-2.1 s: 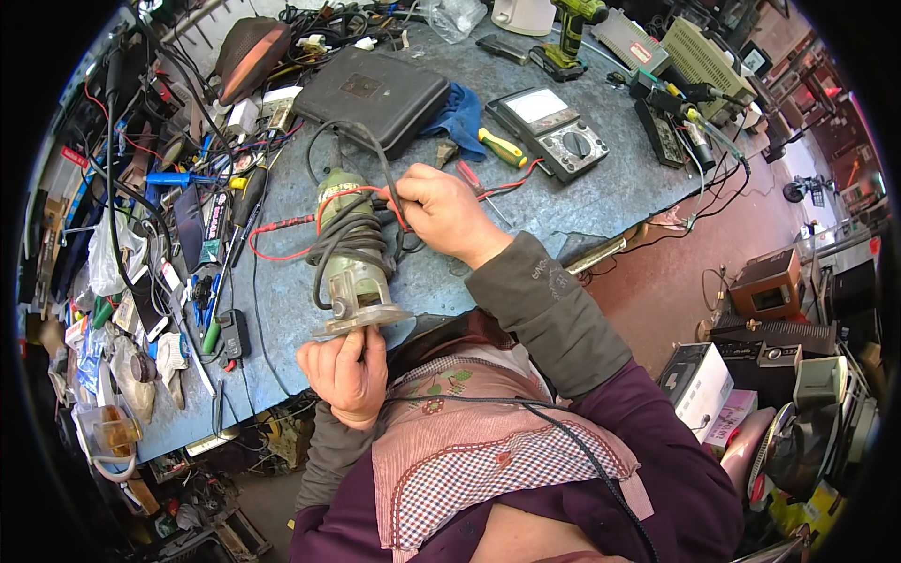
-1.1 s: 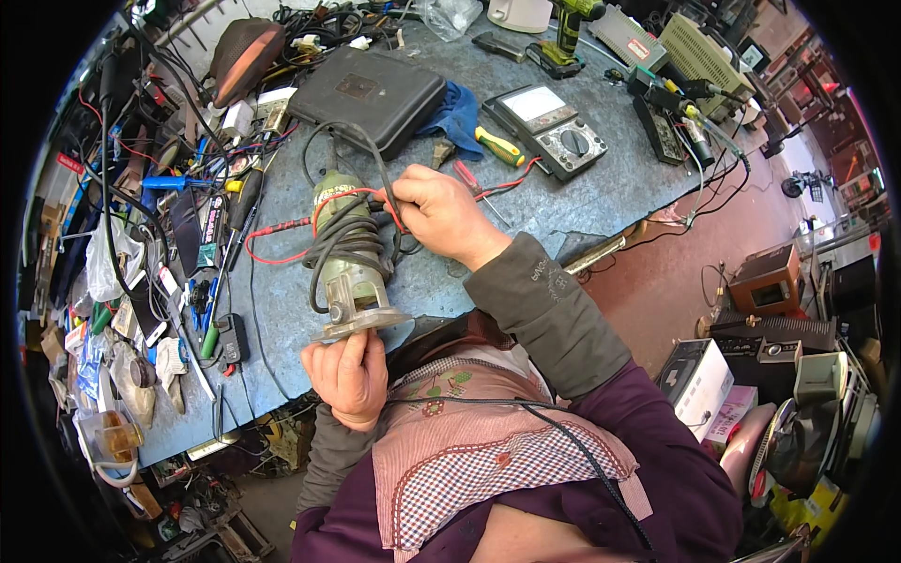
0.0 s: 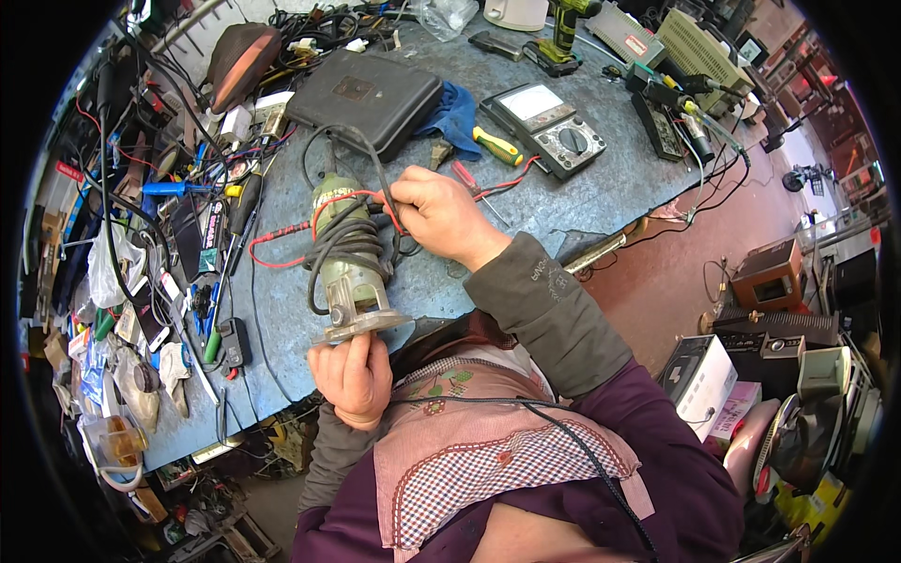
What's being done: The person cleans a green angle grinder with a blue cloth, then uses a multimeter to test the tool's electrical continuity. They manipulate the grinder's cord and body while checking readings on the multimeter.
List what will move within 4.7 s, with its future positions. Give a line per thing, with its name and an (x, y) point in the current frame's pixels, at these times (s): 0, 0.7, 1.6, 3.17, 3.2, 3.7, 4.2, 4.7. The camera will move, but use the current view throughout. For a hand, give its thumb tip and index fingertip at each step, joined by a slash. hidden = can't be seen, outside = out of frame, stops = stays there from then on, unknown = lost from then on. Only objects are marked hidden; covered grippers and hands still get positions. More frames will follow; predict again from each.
green corded trim router (grinder): (349, 252) (348, 252) (351, 252) (347, 253) (347, 253) (347, 253) (347, 250) (277, 212)
red multimeter test lead: (332, 205) (332, 205) (317, 216) (403, 165) (406, 164) (445, 189) (432, 192) (439, 161)
black multimeter test lead: (401, 241) (401, 241) (411, 236) (423, 186) (425, 186) (499, 147) (475, 142) (481, 137)
left hand: (371, 331)/(364, 324) (370, 330)/(362, 324) (367, 345)/(364, 339) (371, 95)/(367, 98) (371, 103)/(365, 103) (389, 142)/(385, 118) (332, 179)/(346, 196) (260, 200)/(229, 146)
right hand: (400, 203)/(387, 203) (401, 203)/(388, 203) (406, 202)/(397, 195) (455, 147)/(453, 127) (455, 142)/(454, 123) (468, 127)/(451, 129) (442, 142)/(457, 119) (462, 135)/(510, 108)

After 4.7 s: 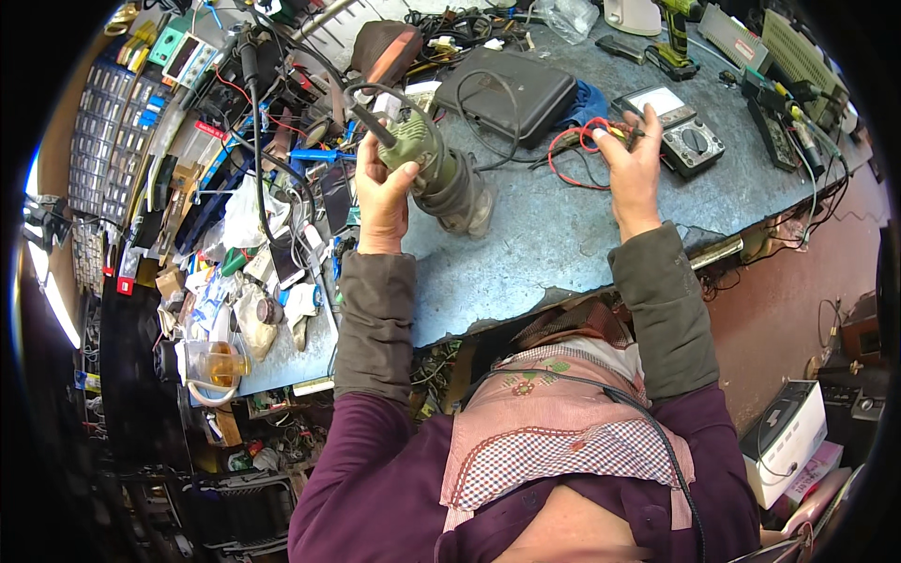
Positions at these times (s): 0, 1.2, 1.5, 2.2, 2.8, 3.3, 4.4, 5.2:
green corded trim router (grinder): (435, 172) (426, 172) (425, 171) (412, 185) (404, 194) (393, 192) stops
red multimeter test lead: (577, 148) (555, 169) stops
black multimeter test lead: (615, 134) (650, 191) stops
left hand: (418, 163)/(387, 118) (468, 203)/(433, 148) (474, 201)/(427, 151) (380, 171)/(411, 156) (393, 175)/(413, 162) (379, 179)/(391, 156) (403, 172)/(415, 155) (399, 170)/(425, 158)
right hand: (597, 129)/(639, 108) (491, 93)/(485, 86) (529, 104)/(525, 97) (515, 108)/(508, 102) (497, 122)/(495, 118) (494, 126)/(490, 123) (417, 194)/(417, 183) (422, 194)/(412, 180)

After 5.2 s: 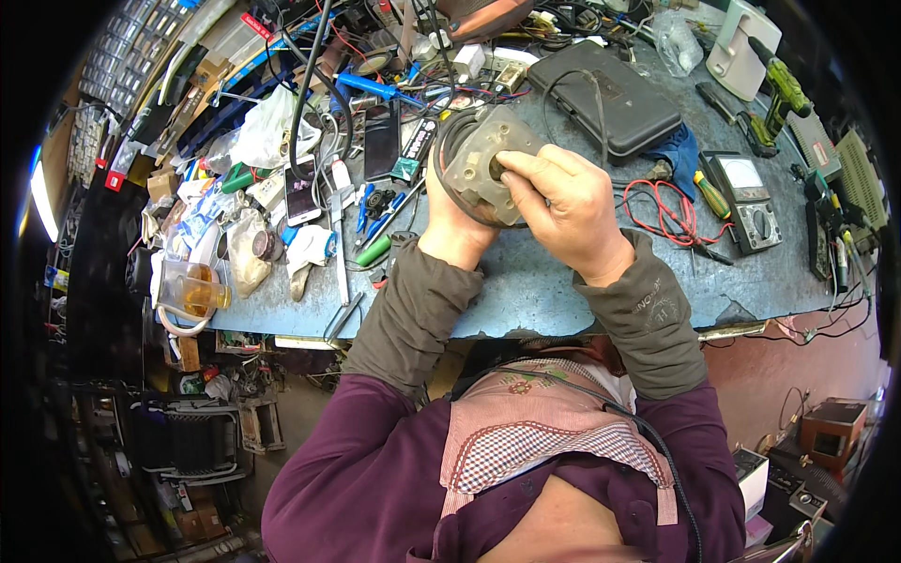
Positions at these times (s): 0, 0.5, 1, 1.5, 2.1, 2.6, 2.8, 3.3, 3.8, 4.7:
green corded trim router (grinder): (481, 162) (482, 162) (483, 162) (483, 161) (485, 163) (486, 163) (486, 163) (490, 161) (498, 152) (510, 152)
left hand: (481, 140)/(509, 135) (459, 136)/(486, 120) (456, 136)/(483, 120) (448, 129)/(483, 117) (460, 135)/(486, 120) (458, 135)/(485, 122) (458, 137)/(485, 123) (457, 129)/(487, 116) (463, 127)/(509, 124) (490, 131)/(519, 132)
right hand: (510, 180)/(507, 162) (503, 177)/(513, 162) (511, 177)/(511, 160) (506, 176)/(515, 166) (516, 178)/(517, 166) (520, 178)/(518, 168) (511, 181)/(513, 170) (519, 173)/(519, 157) (556, 171)/(560, 164) (575, 189)/(574, 177)

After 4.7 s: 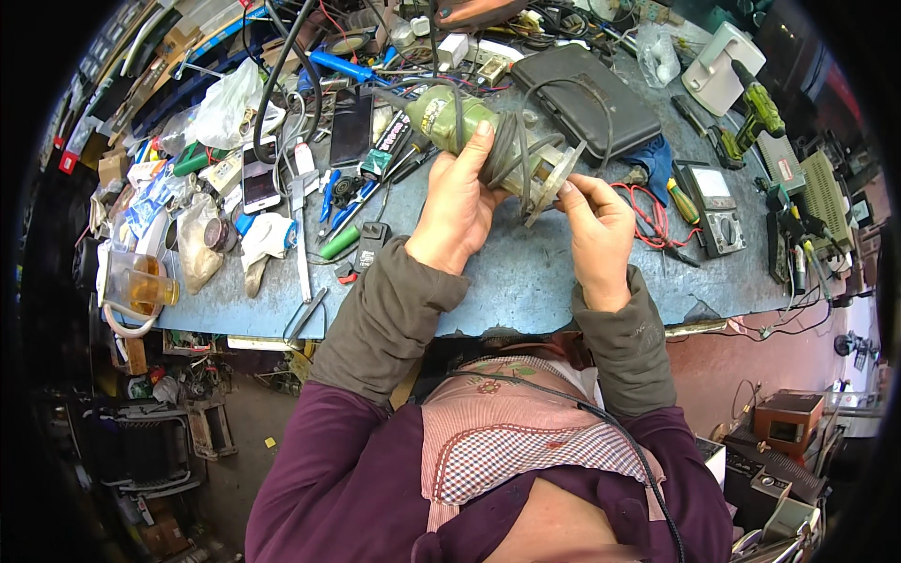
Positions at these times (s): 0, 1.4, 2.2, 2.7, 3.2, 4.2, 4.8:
green corded trim router (grinder): (496, 145) (483, 140) (486, 152) (494, 153) (375, 143) (419, 135) (514, 182)
left hand: (482, 121)/(506, 125) (450, 131)/(480, 118) (424, 138)/(476, 116) (432, 136)/(486, 116) (361, 131)/(368, 98) (451, 132)/(440, 105) (518, 169)/(532, 147)
right hand: (558, 187)/(556, 175) (547, 196)/(554, 186) (529, 216)/(546, 200) (530, 217)/(549, 197) (653, 182)/(648, 174) (527, 142)/(531, 145) (561, 129)/(567, 129)

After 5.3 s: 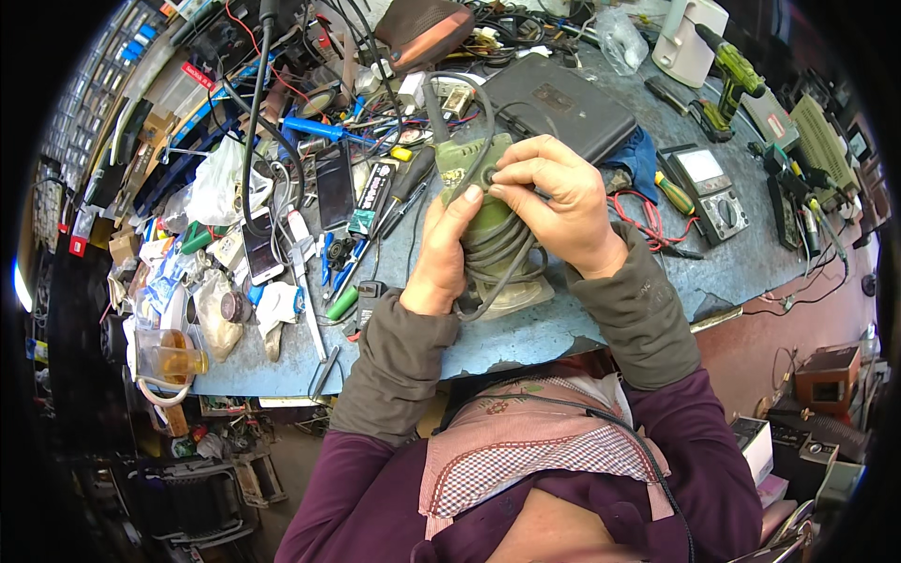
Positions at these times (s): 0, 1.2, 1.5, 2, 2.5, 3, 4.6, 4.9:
red multimeter test lead: (643, 218) (643, 218) (643, 218) (643, 218) (643, 218) (643, 218) (618, 203) (574, 233)
small red screwdriver: hidden hidden hidden hidden hidden hidden (646, 187) (601, 193)
left hand: (469, 183)/(494, 169) (478, 193)/(497, 173) (480, 193)/(497, 171) (482, 195)/(495, 172) (467, 196)/(487, 172) (477, 195)/(493, 176) (490, 194)/(500, 175) (488, 196)/(499, 176)
right hand: (499, 187)/(502, 177) (505, 187)/(501, 174) (506, 190)/(503, 178) (506, 193)/(506, 181) (496, 189)/(500, 178) (498, 190)/(502, 177) (655, 183)/(660, 174) (625, 201)/(650, 171)

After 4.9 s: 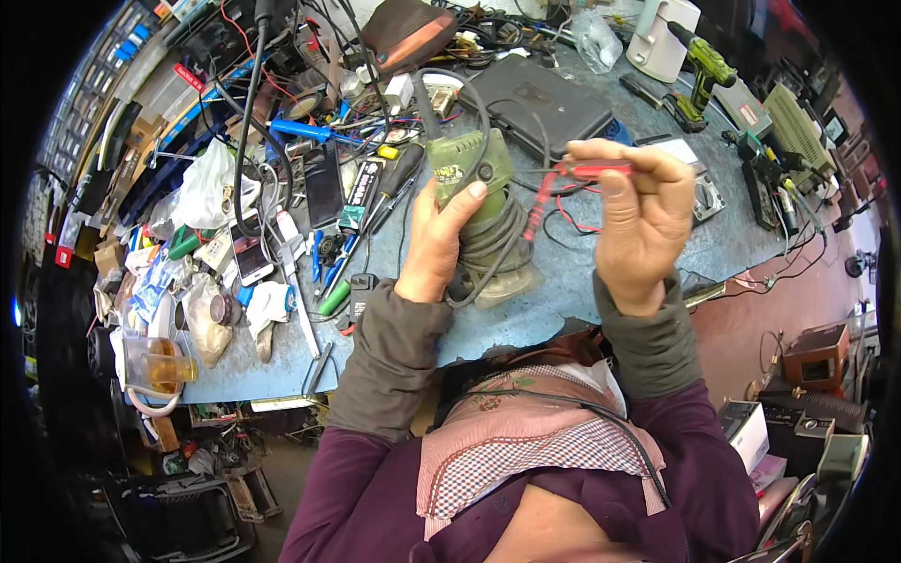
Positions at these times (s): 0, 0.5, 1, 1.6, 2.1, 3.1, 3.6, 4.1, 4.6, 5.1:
red multimeter test lead: (560, 211) (629, 218) stops
small red screwdriver: (584, 170) (569, 170) (610, 159) (607, 196) (605, 196) (605, 194) (602, 193) (607, 196) (546, 151) (536, 146)
right hand: (606, 176)/(627, 149) (581, 178)/(605, 150) (612, 135)/(609, 119) (499, 174)/(495, 165) (498, 169)/(493, 161) (493, 180)/(489, 166) (493, 175)/(492, 166) (506, 166)/(504, 153) (579, 131)/(590, 115) (559, 127)/(564, 111)

